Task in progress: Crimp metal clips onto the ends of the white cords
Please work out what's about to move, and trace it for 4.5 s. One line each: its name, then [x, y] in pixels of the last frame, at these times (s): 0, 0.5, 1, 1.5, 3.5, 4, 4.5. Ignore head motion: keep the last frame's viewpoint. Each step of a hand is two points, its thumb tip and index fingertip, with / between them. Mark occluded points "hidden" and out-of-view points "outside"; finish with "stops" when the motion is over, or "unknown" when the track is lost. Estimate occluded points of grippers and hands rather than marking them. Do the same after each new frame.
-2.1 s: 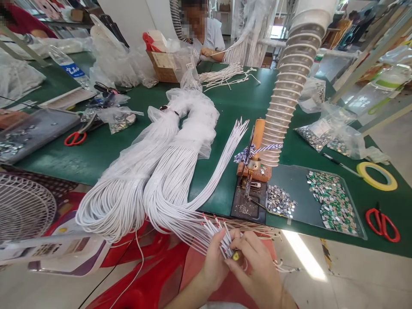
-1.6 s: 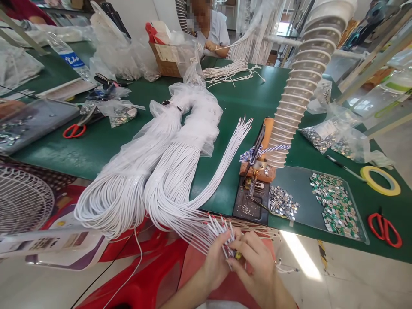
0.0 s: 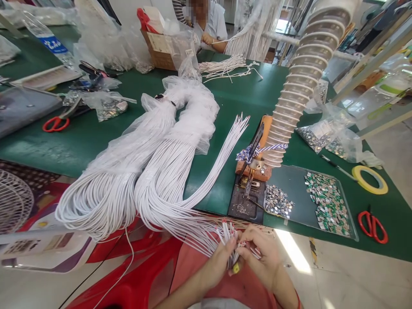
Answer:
bunch of white cords: [228, 241] [211, 231] [204, 227] [220, 234] [203, 221] [207, 212] [208, 214]
left hand: [233, 236]/[243, 256] [221, 220]/[218, 240] [213, 210]/[214, 230] [238, 232]/[238, 249] [226, 222]/[225, 221] [229, 214]/[228, 216] [232, 216]/[232, 217]
right hand: [240, 248]/[238, 249] [233, 249]/[232, 254] [223, 245]/[220, 251] [234, 251]/[236, 260] unknown

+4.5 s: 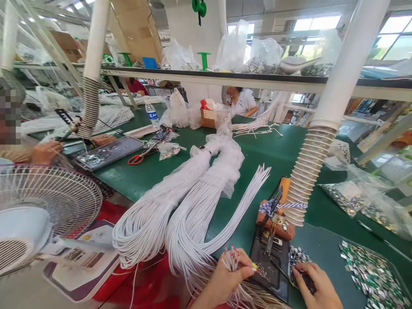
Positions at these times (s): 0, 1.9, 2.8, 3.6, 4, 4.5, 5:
bunch of white cords: [232, 263] [235, 284] [239, 288] [240, 280] [244, 275] [245, 273] [245, 270]
small metal clip: hidden [263, 294] [267, 296] [267, 281] [266, 272] [267, 267] [266, 264]
left hand: [256, 271]/[255, 275] [260, 290]/[255, 304] [261, 290]/[263, 304] [256, 277]/[258, 292] [258, 269]/[261, 282] [258, 265]/[261, 276] [259, 260]/[261, 273]
right hand: [293, 270]/[293, 270] [270, 299]/[260, 295] [273, 295]/[264, 297] [271, 287]/[267, 280] [291, 282]/[282, 292] [276, 270]/[275, 279] [272, 271]/[273, 277]

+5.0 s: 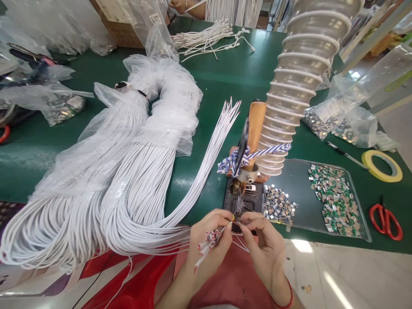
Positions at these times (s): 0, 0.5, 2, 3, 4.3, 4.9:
bunch of white cords: [211, 239] [209, 235] [212, 238] [212, 229] [210, 225] [214, 251]
small metal clip: [236, 222] [236, 221] [238, 226] [237, 226] [235, 225] [244, 248]
left hand: [227, 222]/[230, 235] [225, 222]/[228, 234] [227, 224]/[230, 237] [228, 222]/[228, 234] [229, 222]/[227, 231] [235, 246]/[235, 258]
right hand: [243, 226]/[243, 233] [246, 226]/[248, 237] [242, 228]/[241, 235] [241, 227]/[240, 234] [240, 226]/[241, 235] [247, 246]/[243, 248]

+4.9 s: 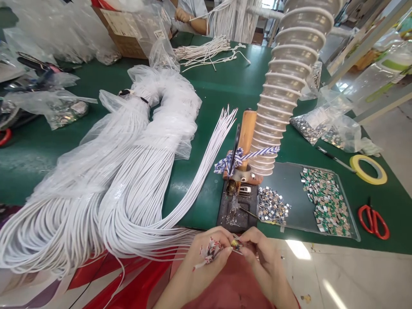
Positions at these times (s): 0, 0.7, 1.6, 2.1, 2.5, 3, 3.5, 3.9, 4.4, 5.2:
bunch of white cords: [210, 251] [211, 256] [212, 252] [215, 249] [215, 254] [208, 268] [208, 261] [204, 260] [201, 278] [206, 238]
left hand: [231, 246]/[231, 258] [234, 256]/[242, 277] [225, 240]/[239, 251] [231, 242]/[238, 242] [234, 249]/[237, 260] [241, 277]/[233, 284] [239, 265]/[237, 261] [235, 255]/[236, 260] unknown
right hand: [242, 245]/[238, 247] [273, 278]/[269, 273] [231, 265]/[221, 269] [232, 259]/[223, 268] [239, 268]/[234, 282] [242, 272]/[239, 264] [241, 257]/[239, 266] [247, 255]/[245, 259] [234, 271]/[245, 286] [271, 200]/[271, 203]

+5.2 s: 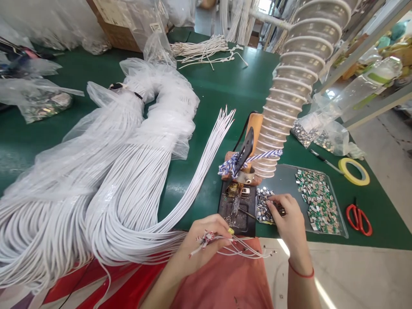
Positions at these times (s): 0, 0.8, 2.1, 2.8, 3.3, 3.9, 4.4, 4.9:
small metal clip: hidden [273, 200] [236, 231] [234, 227] [234, 228] [234, 224] stops
left hand: [231, 240]/[233, 244] [230, 236]/[232, 248] [227, 230]/[228, 242] [226, 227]/[227, 241] [227, 227]/[227, 240] [227, 225]/[227, 237] stops
right hand: [269, 201]/[268, 204] [278, 200]/[274, 200] [245, 230]/[242, 230] [265, 234]/[265, 259] [288, 243]/[285, 260] [243, 227]/[245, 237] [238, 228]/[239, 236] [236, 227]/[237, 234]

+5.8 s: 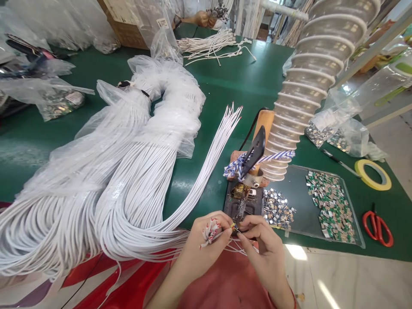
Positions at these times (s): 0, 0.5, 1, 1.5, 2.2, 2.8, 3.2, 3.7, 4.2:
bunch of white cords: [212, 231] [212, 226] [208, 227] [210, 227] [210, 228] [209, 229] [209, 229] [208, 246] [218, 260]
small metal clip: [236, 230] [237, 225] [237, 227] [237, 228] [239, 227] [237, 226] [236, 228] [243, 241] hidden
left hand: [230, 228]/[229, 241] [230, 224]/[230, 234] [231, 222]/[232, 234] [230, 226]/[228, 236] [230, 223]/[229, 234] [231, 222]/[230, 236] [230, 226]/[228, 237] [233, 238]/[229, 256] [244, 253]/[250, 267]
right hand: [241, 233]/[243, 243] [242, 228]/[244, 239] [240, 227]/[243, 238] [251, 232]/[249, 234] [247, 229]/[245, 238] [243, 227]/[241, 234] [241, 230]/[240, 237] [252, 239]/[250, 247] [251, 265]/[247, 270]

